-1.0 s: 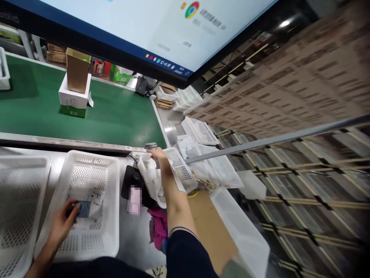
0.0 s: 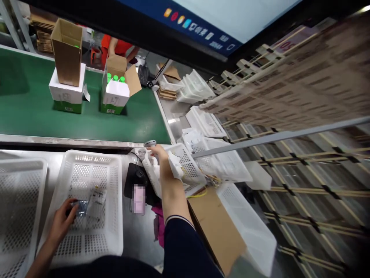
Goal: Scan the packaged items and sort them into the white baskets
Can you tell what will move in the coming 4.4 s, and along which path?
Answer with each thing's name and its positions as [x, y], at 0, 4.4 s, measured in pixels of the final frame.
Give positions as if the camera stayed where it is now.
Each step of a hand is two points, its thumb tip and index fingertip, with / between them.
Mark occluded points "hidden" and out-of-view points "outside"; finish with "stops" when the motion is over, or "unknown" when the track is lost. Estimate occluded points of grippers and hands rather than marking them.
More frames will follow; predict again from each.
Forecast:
small dark item in clear packet: [82, 208] [76, 218]
left hand: [79, 205]/[78, 202] [78, 213]/[78, 210]

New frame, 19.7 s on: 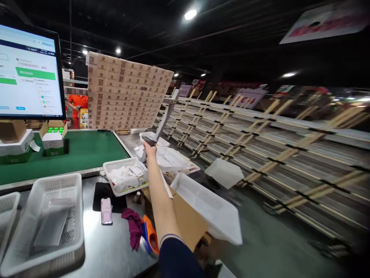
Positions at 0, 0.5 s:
gray handheld barcode scanner: [149, 142] [131, 187]
right hand: [142, 142]/[143, 145] [127, 189]/[128, 189]

